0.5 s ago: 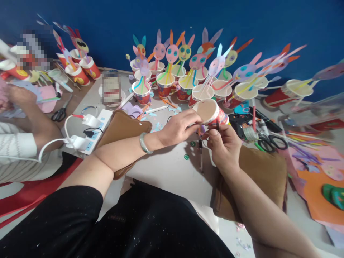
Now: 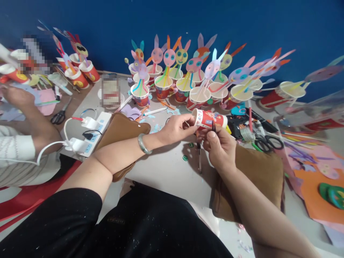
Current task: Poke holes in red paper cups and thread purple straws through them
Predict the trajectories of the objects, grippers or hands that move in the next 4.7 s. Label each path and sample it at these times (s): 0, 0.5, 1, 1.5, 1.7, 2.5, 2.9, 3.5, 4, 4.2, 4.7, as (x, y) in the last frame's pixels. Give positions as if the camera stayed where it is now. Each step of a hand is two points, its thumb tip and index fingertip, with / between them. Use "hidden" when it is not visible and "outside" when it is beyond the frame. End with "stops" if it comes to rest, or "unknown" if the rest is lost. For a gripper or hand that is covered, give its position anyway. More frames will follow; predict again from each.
red paper cup: (210, 120) (214, 116) (209, 111) (210, 113) (209, 113) (214, 122) (210, 117) stops
small purple-handled scissors: (214, 129) (203, 139) (202, 140) (203, 140) (204, 140) (200, 142) stops
left hand: (203, 129)/(192, 129) (197, 125)/(193, 126) (196, 126)/(192, 127) (197, 125)/(189, 129) (197, 125)/(188, 129) (196, 127)/(194, 129) (198, 123)/(192, 124) stops
right hand: (209, 131)/(203, 133) (201, 128)/(196, 139) (201, 128)/(195, 136) (202, 127)/(195, 137) (203, 128)/(197, 138) (199, 130)/(195, 138) stops

